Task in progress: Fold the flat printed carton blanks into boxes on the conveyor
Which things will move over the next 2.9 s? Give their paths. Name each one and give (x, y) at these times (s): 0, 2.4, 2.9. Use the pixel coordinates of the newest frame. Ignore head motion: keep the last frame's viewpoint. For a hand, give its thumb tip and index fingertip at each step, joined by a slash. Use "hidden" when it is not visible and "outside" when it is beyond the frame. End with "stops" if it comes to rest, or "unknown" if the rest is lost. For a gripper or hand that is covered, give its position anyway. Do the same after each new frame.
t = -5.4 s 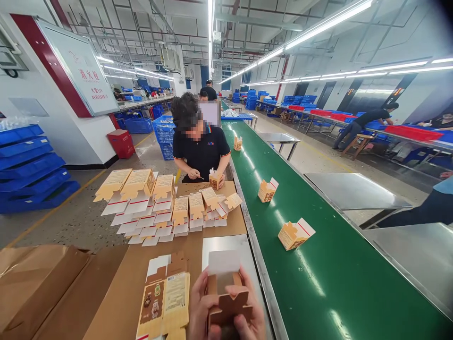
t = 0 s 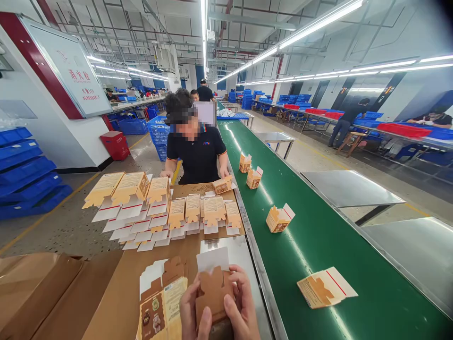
left hand: (201, 304)/(199, 286) (205, 289)/(204, 273) (210, 260)/(214, 270)
right hand: (229, 295)/(225, 287) (230, 285)/(226, 272) (220, 294)/(225, 255)

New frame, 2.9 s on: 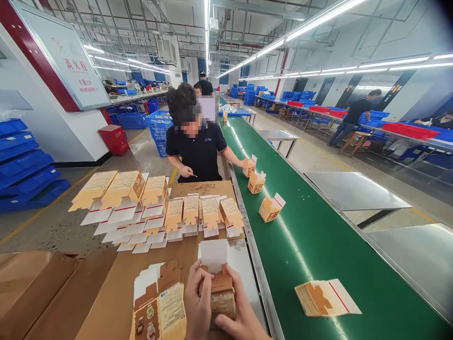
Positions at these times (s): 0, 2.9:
left hand: (208, 274)/(212, 285) (195, 326)/(198, 300)
right hand: (218, 316)/(224, 267) (228, 329)/(223, 309)

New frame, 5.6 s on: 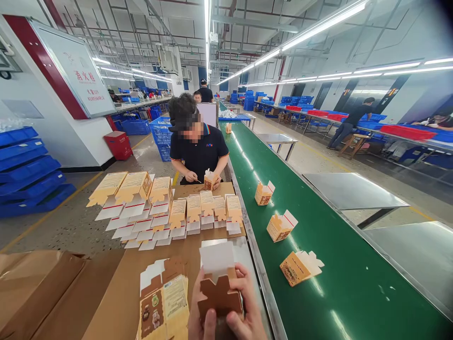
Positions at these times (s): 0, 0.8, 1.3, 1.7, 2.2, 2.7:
printed tan and brown carton: (220, 291) (220, 298) (219, 205) (219, 217) (216, 238) (216, 238)
printed tan and brown carton: (163, 302) (163, 302) (165, 299) (158, 302) (209, 294) (224, 296)
right hand: (232, 314)/(224, 289) (226, 303)/(229, 277) (226, 206)/(228, 203) (227, 235)/(231, 227) (229, 305)/(211, 278) (241, 308)/(224, 282)

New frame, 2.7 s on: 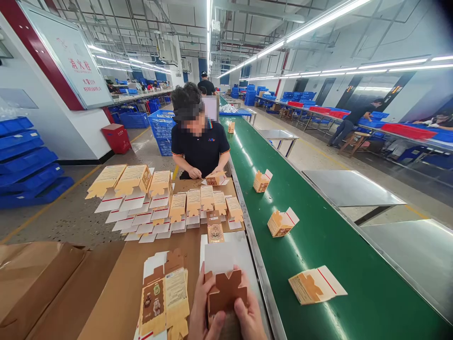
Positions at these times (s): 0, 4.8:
right hand: (242, 299)/(224, 274) (231, 213)/(234, 209)

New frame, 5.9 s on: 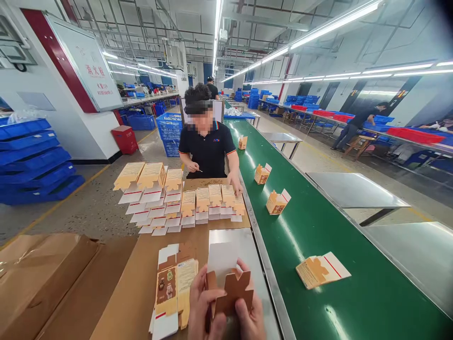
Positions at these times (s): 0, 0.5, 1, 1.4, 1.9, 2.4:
printed tan and brown carton: (230, 293) (221, 285) (242, 231) (237, 199) stops
printed tan and brown carton: (176, 286) (176, 286) (173, 283) (172, 282) (209, 270) (210, 281)
left hand: (219, 309)/(223, 294) (216, 293)/(222, 304) unknown
right hand: (243, 301)/(237, 262) (231, 291)/(230, 301) (244, 231)/(243, 230) (236, 207)/(238, 205) (225, 263)/(218, 247) (229, 309)/(223, 263)

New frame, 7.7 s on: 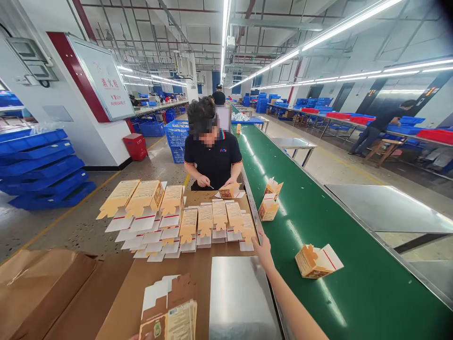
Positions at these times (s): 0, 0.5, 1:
printed tan and brown carton: (247, 228) (249, 237) (249, 237)
right hand: (250, 236)/(252, 231) outside/(233, 301) outside

